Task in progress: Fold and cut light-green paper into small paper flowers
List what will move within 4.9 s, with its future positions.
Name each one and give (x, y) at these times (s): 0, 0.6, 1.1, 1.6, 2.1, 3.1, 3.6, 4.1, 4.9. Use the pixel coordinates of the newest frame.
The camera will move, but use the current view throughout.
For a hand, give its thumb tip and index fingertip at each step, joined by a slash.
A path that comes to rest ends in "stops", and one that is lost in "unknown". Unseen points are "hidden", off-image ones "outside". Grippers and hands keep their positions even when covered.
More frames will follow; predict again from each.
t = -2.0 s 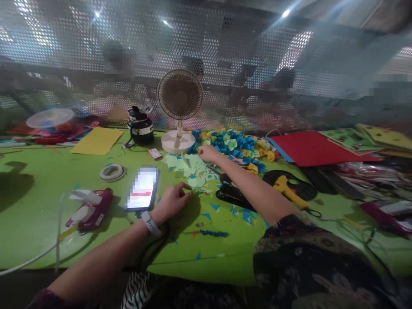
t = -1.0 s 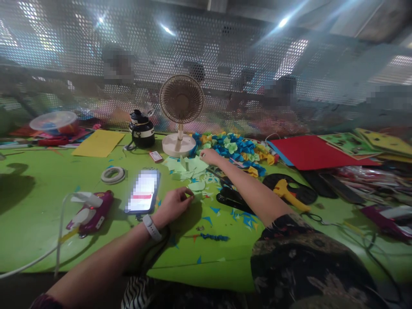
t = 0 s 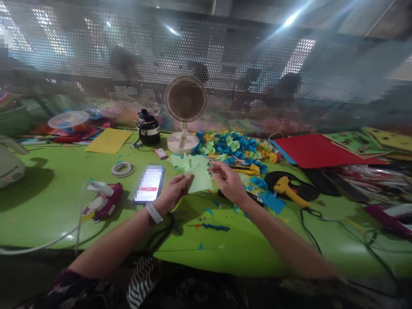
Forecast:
light-green paper square: (201, 178) (200, 184) (199, 184) (200, 183) (200, 184) (204, 175) (199, 182) (201, 185) (204, 189)
left hand: (196, 176)/(195, 180) (196, 180)/(201, 180) (203, 189)/(204, 182) (204, 189)/(204, 184) (204, 189)/(203, 180) (192, 174)/(187, 165) (198, 181)/(196, 174) (201, 188)/(199, 178) (205, 192)/(208, 193)
right hand: (212, 174)/(207, 165) (208, 184)/(208, 186) (207, 185)/(208, 188) (207, 185)/(210, 186) (205, 187)/(215, 194) (213, 181)/(221, 187) (211, 191)/(207, 182) (208, 195)/(203, 195) (207, 187)/(209, 190)

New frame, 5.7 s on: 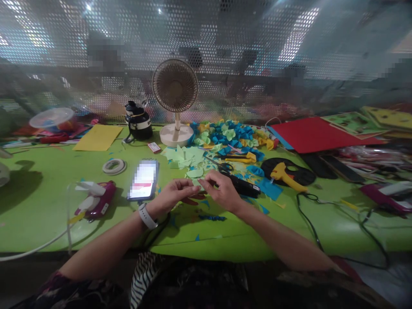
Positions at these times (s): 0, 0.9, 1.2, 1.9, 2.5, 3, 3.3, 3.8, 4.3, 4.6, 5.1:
light-green paper square: (197, 183) (196, 177) (184, 168) (188, 171) (192, 172) stops
black-handled scissors: (221, 167) (221, 167) (221, 167) (221, 163) (228, 162) (222, 171) (211, 183) (211, 179) (210, 182) stops
left hand: (200, 188)/(197, 193) (198, 185)/(193, 187) (185, 168)/(182, 171) (190, 173)/(186, 174) (192, 175)/(187, 176) (191, 174)/(186, 173) (192, 174)/(189, 176) stops
right hand: (199, 181)/(207, 188) (200, 179)/(209, 191) (224, 161)/(228, 171) (226, 169)/(227, 169) (233, 172)/(235, 172) (217, 180)/(222, 179) (208, 195)/(214, 189) (209, 193)/(216, 186) (206, 196)/(213, 190) stops

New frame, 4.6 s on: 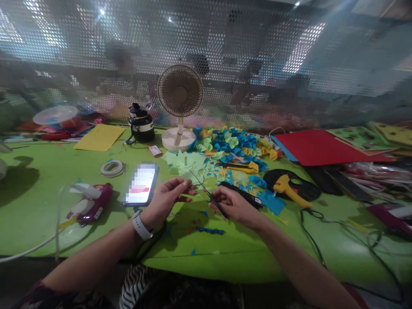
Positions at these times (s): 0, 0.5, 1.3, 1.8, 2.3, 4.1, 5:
black-handled scissors: (210, 195) (210, 195) (209, 197) (209, 198) (210, 200) hidden (222, 173)
left hand: (191, 183)/(188, 186) (190, 183)/(189, 187) (191, 182)/(190, 186) (191, 183)/(191, 186) (191, 182)/(190, 184) (196, 201)/(195, 177) (188, 186)/(193, 175)
right hand: (206, 209)/(213, 202) (205, 208)/(213, 202) (205, 208)/(215, 206) (203, 210)/(214, 207) (205, 208)/(215, 208) (193, 190)/(195, 185) (197, 187)/(205, 192)

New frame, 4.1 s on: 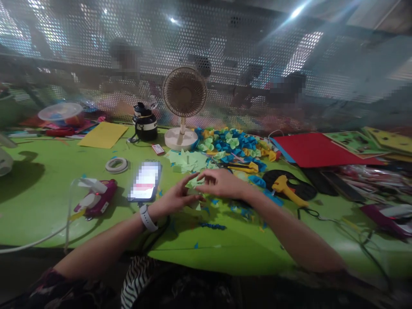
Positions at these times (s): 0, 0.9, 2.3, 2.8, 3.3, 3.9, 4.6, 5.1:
light-green paper square: (194, 185) (201, 181) (196, 181) (196, 181) (196, 181) (196, 181) hidden hidden
light-green paper square: hidden hidden hidden hidden hidden (193, 161) (194, 179) (197, 183)
left hand: (200, 197)/(199, 175) (193, 183)/(196, 173) (189, 187)/(183, 193) (190, 190)/(184, 194) (191, 190)/(185, 194) (193, 186)/(189, 193) (193, 183)/(190, 184) (194, 180)/(199, 183)
right hand: (197, 187)/(198, 182) (201, 183)/(208, 189) (205, 164)/(204, 165) (202, 162)/(202, 161) (192, 171)/(190, 167) (197, 164)/(198, 165) (203, 191)/(194, 188) (204, 187)/(204, 189)

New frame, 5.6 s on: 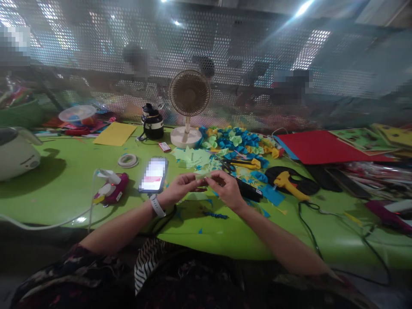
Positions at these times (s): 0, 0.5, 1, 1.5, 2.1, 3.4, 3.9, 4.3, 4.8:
left hand: (205, 181)/(209, 180) (204, 181)/(208, 180) (205, 182)/(204, 186) (205, 181)/(202, 186) (203, 179)/(199, 183) (201, 179)/(198, 179) (201, 180)/(199, 180) (204, 182)/(206, 180) (204, 184)/(208, 181)
right hand: (206, 179)/(208, 179) (208, 177)/(212, 175) (208, 178)/(211, 182) (208, 178)/(213, 188) (205, 182)/(212, 190) (208, 190)/(198, 189) (207, 185)/(202, 185) (210, 179)/(209, 181) (210, 178)/(210, 182)

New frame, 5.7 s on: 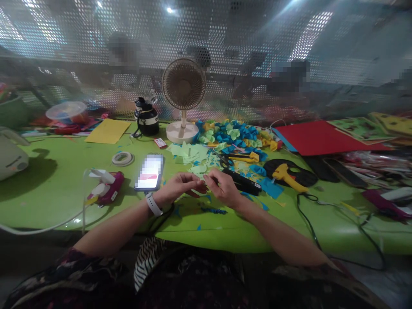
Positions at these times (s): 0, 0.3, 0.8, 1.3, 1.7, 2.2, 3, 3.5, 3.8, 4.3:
black-handled scissors: (224, 161) (224, 161) (224, 161) (224, 161) (224, 161) (225, 158) (233, 154) (210, 176) stops
light-green paper square: (202, 179) (203, 179) (202, 173) (185, 155) (184, 155) (189, 160) (191, 159) (192, 160) (193, 162) (194, 162)
left hand: (203, 182)/(203, 187) (204, 181)/(202, 186) (203, 179)/(201, 181) (183, 155)/(181, 155) (182, 154)/(180, 154) (189, 160)/(185, 161) (190, 161)/(188, 163) stops
right hand: (204, 178)/(210, 185) (204, 176)/(209, 184) (203, 175)/(208, 184) (213, 166)/(216, 173) (246, 146)/(247, 153) (227, 166)/(231, 167) (227, 156)/(234, 158) (205, 186)/(213, 182) (202, 185)/(211, 182) (201, 187)/(212, 183)

